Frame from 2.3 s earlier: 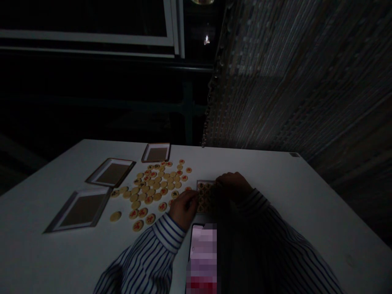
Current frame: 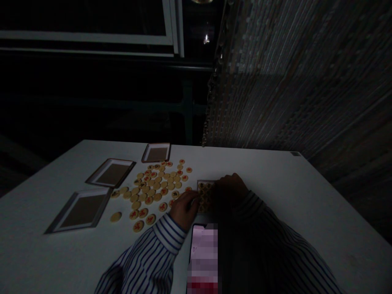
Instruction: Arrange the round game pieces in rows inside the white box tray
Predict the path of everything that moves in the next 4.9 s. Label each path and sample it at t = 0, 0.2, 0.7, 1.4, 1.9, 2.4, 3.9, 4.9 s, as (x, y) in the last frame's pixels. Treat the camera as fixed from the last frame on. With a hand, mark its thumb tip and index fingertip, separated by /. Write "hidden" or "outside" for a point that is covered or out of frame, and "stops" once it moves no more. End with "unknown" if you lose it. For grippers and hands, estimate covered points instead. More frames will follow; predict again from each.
left hand: (197, 199)/(201, 196) (197, 200)/(201, 195) (197, 200)/(202, 195) (198, 199)/(201, 196) (197, 199)/(201, 195) (195, 198)/(199, 194) (157, 214)/(158, 205) (137, 189)/(141, 183)
right hand: (217, 190)/(221, 190) (216, 190)/(220, 190) (215, 192)/(220, 190) (215, 192)/(220, 191) (223, 182)/(224, 183) (224, 175)/(224, 174) (213, 183)/(210, 180) (174, 175)/(176, 175)

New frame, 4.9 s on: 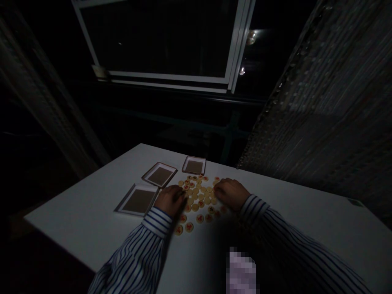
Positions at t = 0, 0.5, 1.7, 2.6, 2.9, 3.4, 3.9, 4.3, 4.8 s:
round wooden piece with black character: hidden hidden hidden (200, 174) (205, 178) (216, 185) (224, 191) (230, 199) (236, 203)
left hand: (183, 195)/(185, 190) (190, 181)/(190, 179) (188, 177)/(190, 176) (195, 172)/(195, 171) (201, 174)/(202, 175) (213, 183)/(212, 182) (222, 192)/(221, 190) (230, 199)/(228, 195) (236, 202)/(232, 199)
right hand: (216, 191)/(216, 192) (199, 181)/(199, 177) (195, 179)/(194, 176) (199, 177)/(198, 172) (203, 181)/(202, 173) (214, 190)/(213, 180) (233, 200)/(230, 187) (245, 207)/(241, 195) (254, 205)/(249, 197)

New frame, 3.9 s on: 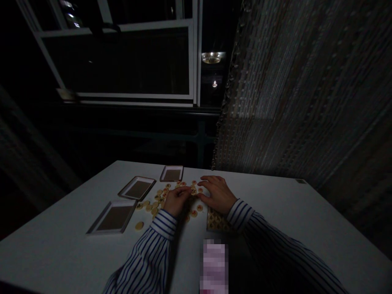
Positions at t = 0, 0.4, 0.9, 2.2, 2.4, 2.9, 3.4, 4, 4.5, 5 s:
round wooden piece with black character: (194, 190) (200, 196) (206, 198) (212, 205) (212, 206) (213, 206) (213, 208) (214, 211) (213, 207) (217, 203)
left hand: (192, 191)/(192, 190) (199, 195)/(199, 194) (205, 197)/(204, 196) (212, 205)/(210, 203) (211, 205)/(210, 204) (212, 207)/(210, 204) (216, 212)/(212, 205) (214, 209)/(213, 207) (212, 207)/(210, 205) (210, 206)/(209, 203)
right hand: (200, 195)/(198, 185) (211, 199)/(208, 190) (219, 197)/(216, 191) (217, 204)/(213, 202) (217, 205)/(213, 203) (215, 207)/(214, 205) (216, 206)/(213, 207) (217, 208)/(214, 208) (214, 212)/(212, 204) (218, 208)/(216, 201)

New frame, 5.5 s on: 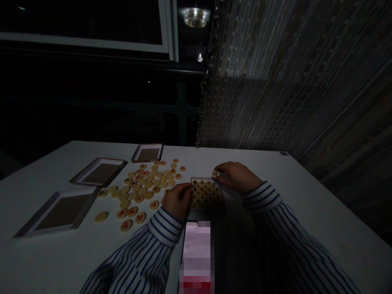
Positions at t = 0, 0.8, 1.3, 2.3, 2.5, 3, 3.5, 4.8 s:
left hand: (190, 190)/(192, 185) (191, 196)/(192, 191) stops
right hand: (217, 176)/(215, 170) (217, 182)/(216, 178) (217, 182)/(216, 179) (218, 183)/(217, 181) (217, 183)/(217, 181) (219, 182)/(219, 183) (218, 182)/(218, 183) (219, 180)/(215, 173)

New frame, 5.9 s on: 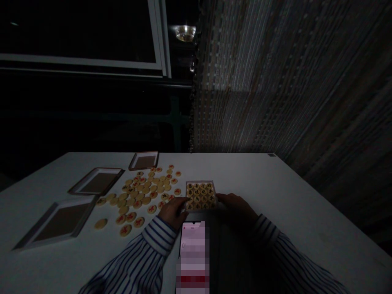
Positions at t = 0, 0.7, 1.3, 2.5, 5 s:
left hand: (184, 212)/(189, 199) (185, 209)/(189, 197) (185, 209)/(190, 197) (177, 203)/(178, 198) (186, 189)/(187, 182)
right hand: (218, 212)/(214, 197) (218, 208)/(214, 196) (219, 209)/(215, 195) (225, 193)/(222, 192) (210, 185)/(207, 185)

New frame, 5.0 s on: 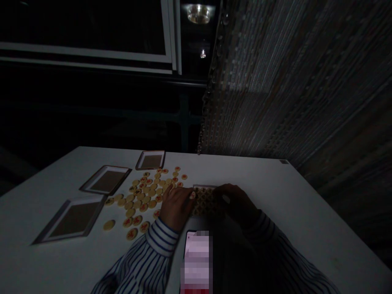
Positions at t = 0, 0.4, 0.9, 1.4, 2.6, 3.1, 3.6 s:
left hand: (192, 199)/(193, 191) (204, 201)/(206, 194) (211, 206)/(214, 200) (213, 209)/(214, 202) (212, 205)/(210, 198) stops
right hand: (217, 197)/(214, 196) (226, 202)/(221, 199) (224, 205)/(220, 203) (218, 205)/(213, 204) (217, 203)/(215, 199) stops

